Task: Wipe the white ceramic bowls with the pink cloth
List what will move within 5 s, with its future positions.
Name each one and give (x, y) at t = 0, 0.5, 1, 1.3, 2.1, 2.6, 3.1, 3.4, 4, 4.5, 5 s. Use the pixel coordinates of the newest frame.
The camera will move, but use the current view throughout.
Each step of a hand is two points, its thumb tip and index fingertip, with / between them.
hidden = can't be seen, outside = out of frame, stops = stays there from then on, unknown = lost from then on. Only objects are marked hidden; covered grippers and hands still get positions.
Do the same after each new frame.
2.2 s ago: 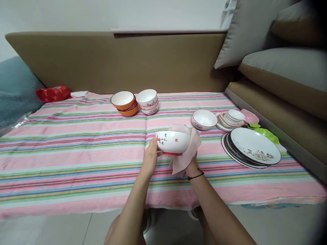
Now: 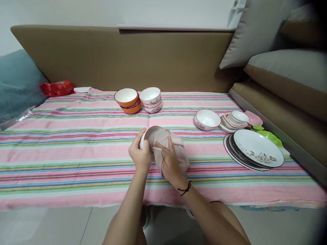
white ceramic bowl with red pattern: (153, 141) (155, 143) (161, 144) (166, 145) (167, 144) (167, 139) stops
pink cloth: (174, 150) (171, 152) (171, 155) (170, 151) (167, 157) (168, 152) (169, 155) (170, 153) (167, 152) stops
left hand: (146, 140)/(147, 130) (148, 141)/(150, 132) (153, 142)/(156, 132) (163, 144)/(166, 136) (163, 138)/(163, 135) (164, 138)/(162, 133) (164, 143)/(161, 132) (165, 140)/(162, 130) (152, 138)/(147, 127) (150, 138)/(144, 128) (146, 145)/(140, 132)
right hand: (161, 152)/(154, 143) (156, 168)/(152, 150) (159, 168)/(148, 156) (167, 165)/(163, 147) (164, 164)/(161, 150) (168, 154)/(161, 149) (165, 160)/(163, 146) (163, 157)/(157, 148) (160, 156)/(156, 152) (161, 154)/(158, 152) (163, 157)/(159, 156)

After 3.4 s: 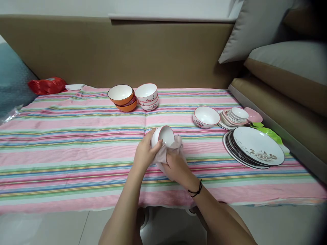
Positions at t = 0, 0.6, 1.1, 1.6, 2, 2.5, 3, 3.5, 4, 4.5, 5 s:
pink cloth: (168, 153) (164, 152) (162, 153) (162, 152) (162, 153) (162, 153) (162, 153) (161, 153) (162, 152) (161, 155) (161, 155)
left hand: (162, 141)/(158, 129) (148, 138)/(142, 127) (145, 138)/(139, 128) (141, 147)/(135, 133) (140, 148)/(133, 132) (139, 144)/(132, 130) (141, 137)/(131, 129) (148, 136)/(140, 135) unknown
right hand: (160, 157)/(153, 148) (157, 157)/(152, 152) (157, 155)/(154, 153) (160, 158)/(156, 157) (160, 159)/(157, 159) (159, 159)/(157, 158) (160, 159)/(156, 157) (159, 158)/(155, 156) (159, 157)/(155, 150) (162, 159)/(160, 146) (154, 160)/(156, 146)

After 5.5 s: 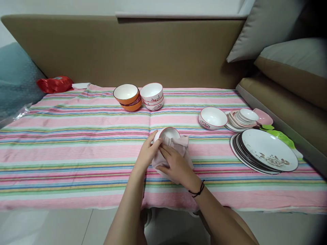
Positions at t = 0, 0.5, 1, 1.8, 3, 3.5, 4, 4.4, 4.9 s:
white ceramic bowl with red pattern: (167, 140) (169, 141) (168, 139) (169, 136) (166, 143) (169, 152) (168, 166) (167, 169) (174, 160)
pink cloth: (171, 151) (169, 157) (170, 154) (173, 147) (176, 153) (174, 160) (176, 175) (176, 179) (171, 173)
left hand: (162, 138)/(163, 130) (165, 141)/(163, 130) (164, 137)/(162, 130) (170, 138)/(162, 131) (160, 143)/(153, 133) (165, 166)/(153, 148) (158, 176)/(152, 161) (154, 177)/(149, 161) (164, 165)/(160, 151)
right hand: (156, 166)/(155, 145) (163, 165)/(162, 143) (162, 160)/(156, 151) (170, 145)/(169, 155) (164, 158)/(160, 149) (169, 169)/(164, 163) (168, 193)/(165, 186) (168, 194)/(159, 185) (178, 183)/(169, 168)

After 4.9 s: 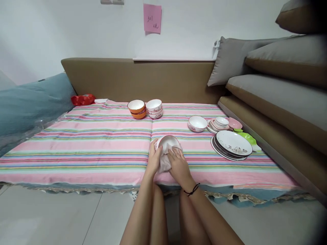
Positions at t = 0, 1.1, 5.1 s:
white ceramic bowl with red pattern: (168, 146) (164, 136) (165, 138)
pink cloth: (166, 157) (163, 149) (162, 152)
left hand: (161, 146)/(159, 140) (158, 132)/(159, 132) unknown
right hand: (171, 163)/(165, 154) (162, 152)/(155, 145) (163, 151)/(160, 148)

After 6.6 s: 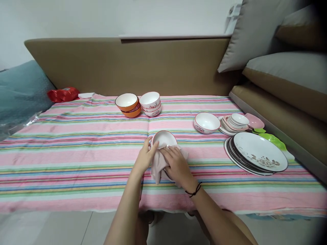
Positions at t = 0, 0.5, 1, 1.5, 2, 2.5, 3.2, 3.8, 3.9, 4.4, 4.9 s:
pink cloth: (161, 163) (163, 161) (163, 162) (163, 161) (169, 154) (166, 161) (165, 156) (166, 156) (166, 155) (166, 156) (166, 158)
right hand: (166, 162)/(159, 150) (166, 162)/(161, 152) (165, 165)/(162, 152) (165, 164)/(160, 156) (159, 165)/(153, 149) (166, 163)/(159, 155) (168, 161)/(164, 150) (170, 162)/(166, 152) (168, 162)/(164, 155) (168, 163)/(166, 152) (171, 162)/(163, 155)

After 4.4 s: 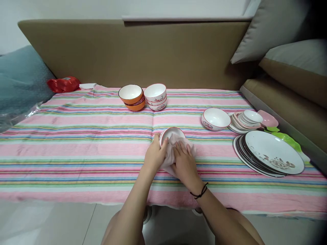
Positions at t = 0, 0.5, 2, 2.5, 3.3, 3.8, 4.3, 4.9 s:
pink cloth: (172, 152) (171, 155) (171, 156) (171, 156) (171, 158) (171, 155) (171, 156) (172, 159)
right hand: (173, 159)/(171, 148) (176, 159)/(168, 151) (173, 160)/(167, 154) (174, 159)/(168, 155) (172, 162)/(168, 162) (168, 163)/(167, 157) (176, 161)/(169, 155) (174, 161)/(168, 159)

